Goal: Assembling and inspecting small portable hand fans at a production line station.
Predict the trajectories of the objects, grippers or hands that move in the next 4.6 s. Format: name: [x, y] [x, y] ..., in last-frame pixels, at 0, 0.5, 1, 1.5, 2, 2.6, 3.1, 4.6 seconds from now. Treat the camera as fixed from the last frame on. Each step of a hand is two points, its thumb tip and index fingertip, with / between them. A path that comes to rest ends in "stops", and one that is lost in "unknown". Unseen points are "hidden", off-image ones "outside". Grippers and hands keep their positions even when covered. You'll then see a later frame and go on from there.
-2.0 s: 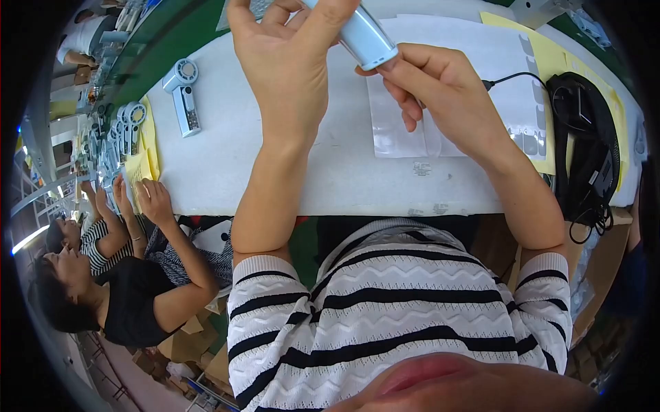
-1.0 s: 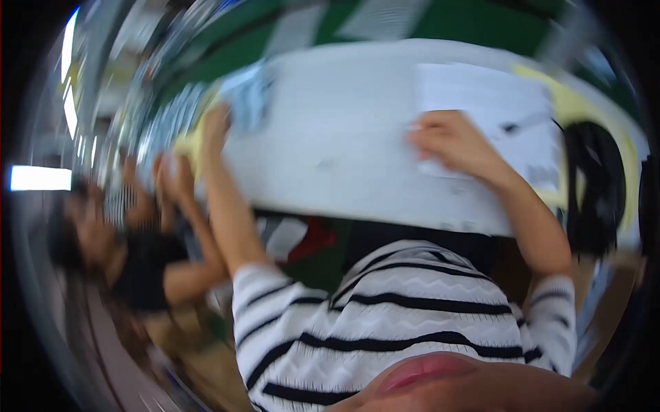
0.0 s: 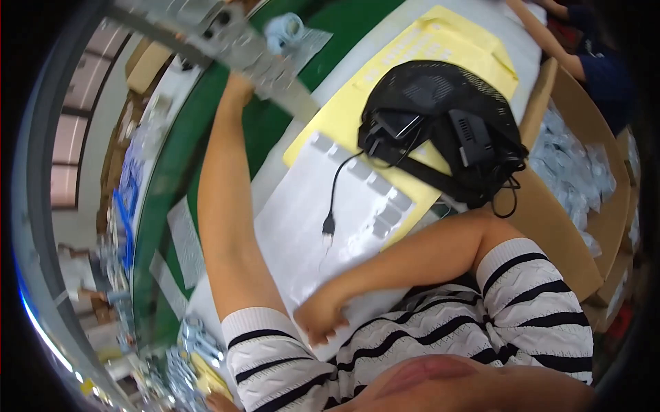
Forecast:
light blue hand fan: [283, 34] [204, 325] [208, 344] [212, 339] [180, 352] [194, 335] [192, 337] hidden
light blue hand fan: hidden hidden hidden hidden hidden hidden [311, 24] [230, 284]
white USB charging cable: [324, 255] [245, 304] [260, 302] [258, 287] [264, 285] [316, 254] [338, 321] [276, 279]
left hand: [276, 56]/[272, 57] [189, 276]/[201, 265] [207, 306]/[215, 281] [200, 286]/[205, 264] [173, 341]/[170, 328] [191, 337]/[184, 346] [272, 87]/[247, 61] [188, 271]/[206, 245]
right hand: [319, 343]/[330, 340] [253, 305]/[264, 313] [261, 310]/[270, 321] [260, 288]/[272, 290] [263, 290]/[278, 294] [291, 325]/[306, 323] [346, 319]/[356, 309] [280, 285]/[286, 289]

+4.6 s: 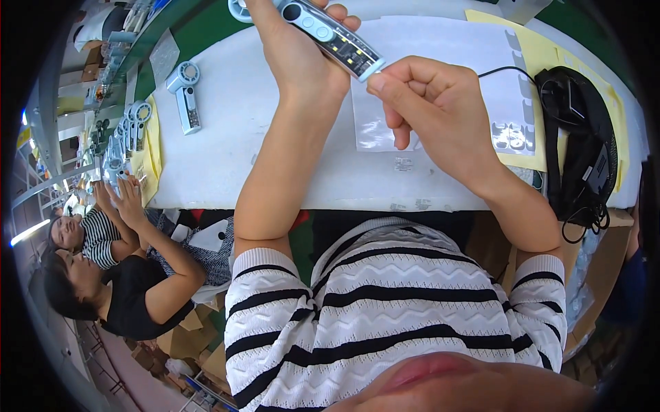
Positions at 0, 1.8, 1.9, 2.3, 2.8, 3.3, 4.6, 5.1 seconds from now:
light blue hand fan: [315, 29] [451, 122] [453, 119] [449, 123] [455, 128] [463, 162] [359, 263] [345, 259]
white USB charging cable: [375, 76] hidden hidden hidden hidden hidden [318, 179] [318, 179]
gray sticker: hidden [501, 138] [501, 138] [497, 137] [503, 142] [555, 213] [347, 310] [336, 293]
left hand: outside [472, 66]/[481, 97] [478, 68]/[484, 96] [480, 77]/[484, 107] [488, 93]/[488, 116] [477, 186]/[485, 157] [369, 319]/[395, 252] [361, 314]/[380, 250]
right hand: [377, 86]/[371, 99] [518, 136]/[522, 125] [516, 132]/[520, 125] [509, 131]/[512, 133] [509, 148]/[511, 133] [542, 220]/[541, 220] [339, 320]/[353, 311] [336, 303]/[347, 301]

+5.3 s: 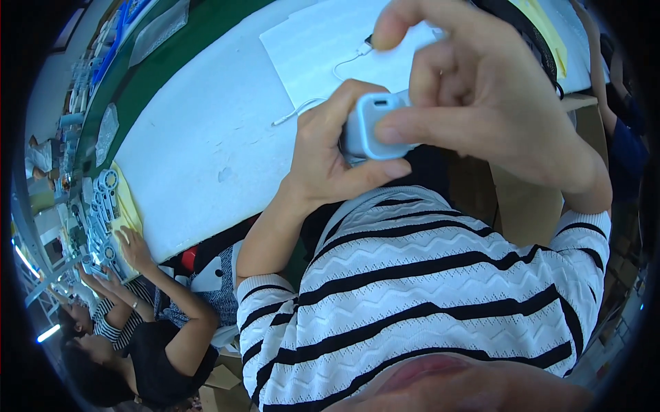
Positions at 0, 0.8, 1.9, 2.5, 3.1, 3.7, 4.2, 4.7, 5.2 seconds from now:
light blue hand fan: [369, 128] [184, 121] [189, 118] [189, 118] [189, 118] [189, 118] hidden hidden hidden
light blue hand fan: hidden hidden [109, 144] [401, 87] [403, 91] [411, 103] [380, 131] [387, 138] [385, 141]
gray sticker: hidden hidden hidden [451, 83] [457, 81] [466, 78] [390, 123] [395, 136] [393, 140]
left hand: [412, 171]/[389, 105] [186, 137]/[203, 112] [91, 175]/[85, 170] [384, 106]/[350, 82] [420, 94]/[414, 85] [432, 116]/[417, 95] [414, 159]/[388, 109] [416, 167]/[393, 118] [420, 175]/[392, 120]
right hand: [404, 126]/[404, 114] [374, 75]/[365, 65] [448, 50]/[448, 41] [459, 77]/[459, 76] [445, 90]/[445, 85] [476, 92]/[475, 88] [395, 120]/[393, 126] [398, 136]/[399, 141] [403, 149]/[400, 139]

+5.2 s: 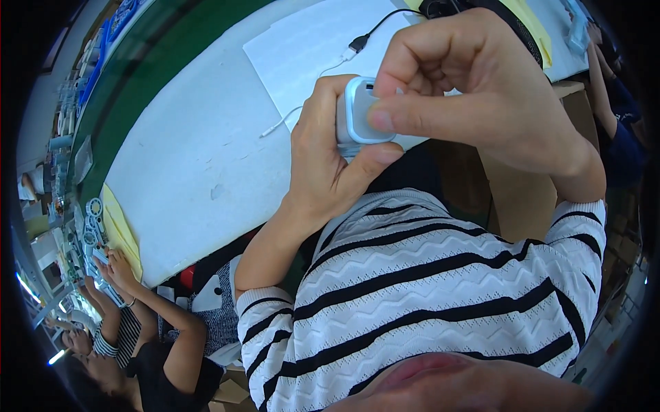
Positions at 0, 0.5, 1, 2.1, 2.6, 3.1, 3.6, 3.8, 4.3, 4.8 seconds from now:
light blue hand fan: [360, 113] [360, 139] [138, 155] [140, 73] [134, 73] stops
light blue hand fan: hidden hidden hidden hidden outside outside outside [302, 3] [272, 20] [244, 42]
white USB charging cable: [284, 121] [284, 121] [284, 121] [280, 68] [365, 23] [366, 85] outside [355, 35] [352, 50] [320, 57]
gray sticker: [370, 111] [374, 138] hidden hidden hidden hidden hidden hidden hidden hidden
left hand: [411, 151]/[369, 93] [414, 179]/[363, 91] [172, 168]/[170, 137] [147, 78]/[147, 94] outside outside outside [262, 19]/[268, 17] [257, 27]/[266, 17] [212, 45]/[199, 47]
right hand: [384, 120]/[379, 110] [368, 138]/[347, 116] [384, 42]/[375, 25] [313, 83]/[309, 82] [353, 66]/[360, 80] [362, 114]/[366, 126] [356, 58]/[354, 79] [335, 77]/[331, 98] [344, 80]/[335, 95] [335, 84]/[329, 96]

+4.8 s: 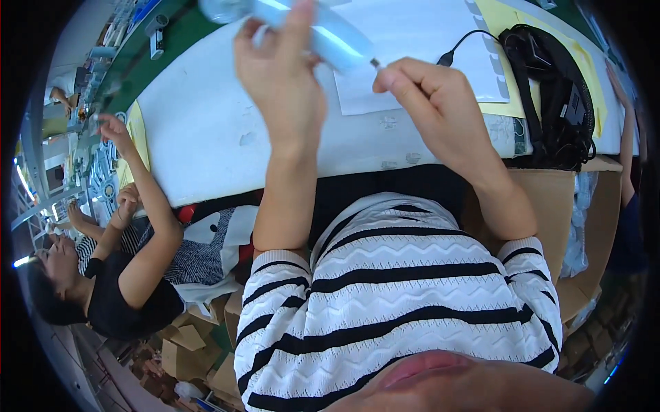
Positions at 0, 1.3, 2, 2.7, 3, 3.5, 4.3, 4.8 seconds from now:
light blue hand fan: [299, 23] [168, 104] [168, 104] [168, 104] hidden hidden hidden hidden
light blue hand fan: hidden outside outside [323, 24] [325, 30] [158, 82] [167, 86] [167, 86]
white USB charging cable: [378, 69] [452, 89] [452, 56] [393, 96] [392, 80] [381, 119] [407, 82] [399, 40]
left hand: [265, 13]/[252, 10] outside outside [310, 12]/[336, 1] [318, 17]/[319, 11] [154, 75]/[162, 70] [341, 59]/[334, 19] [417, 98]/[420, 98]
right hand: [385, 89]/[375, 98] [460, 97]/[448, 114] [447, 76]/[428, 93] [402, 103]/[382, 111] [393, 87]/[379, 96] [385, 126]/[386, 135] [382, 40]/[375, 56] [387, 11]/[379, 25]

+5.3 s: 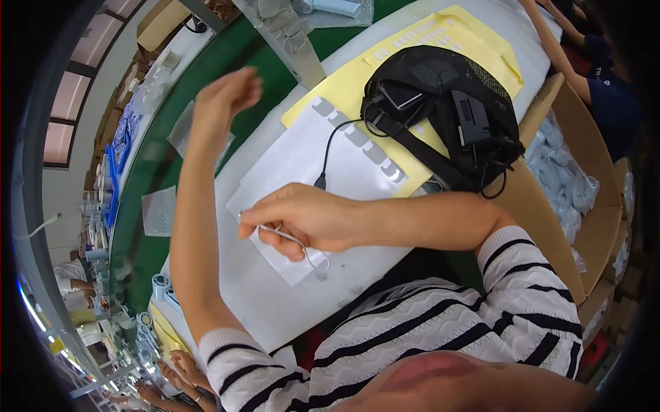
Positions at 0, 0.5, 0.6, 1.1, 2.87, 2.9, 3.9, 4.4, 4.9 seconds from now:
light blue hand fan: [330, 7] [325, 15] [313, 19] [157, 297] [172, 327] [173, 325] [172, 311] stops
light blue hand fan: hidden hidden hidden hidden hidden hidden [319, 29] [255, 46] [191, 291]
white USB charging cable: [294, 240] [231, 244] [233, 243] [243, 274] [303, 256] [302, 256] [304, 323] [321, 324] [237, 273]
left hand: [240, 74]/[253, 75] [304, 8]/[316, 12] [295, 6]/[307, 9] [135, 227]/[151, 209] [160, 326]/[162, 317] [162, 325]/[165, 316] [232, 95]/[220, 83] [242, 48]/[230, 54] [165, 266]/[170, 239]
right hand: [248, 218]/[246, 238] [246, 241]/[235, 272] [247, 242]/[237, 272] [250, 283]/[263, 298] [267, 255]/[277, 257] [266, 254]/[277, 256] [303, 319]/[320, 315] [332, 315]/[342, 313] [241, 273]/[256, 288]

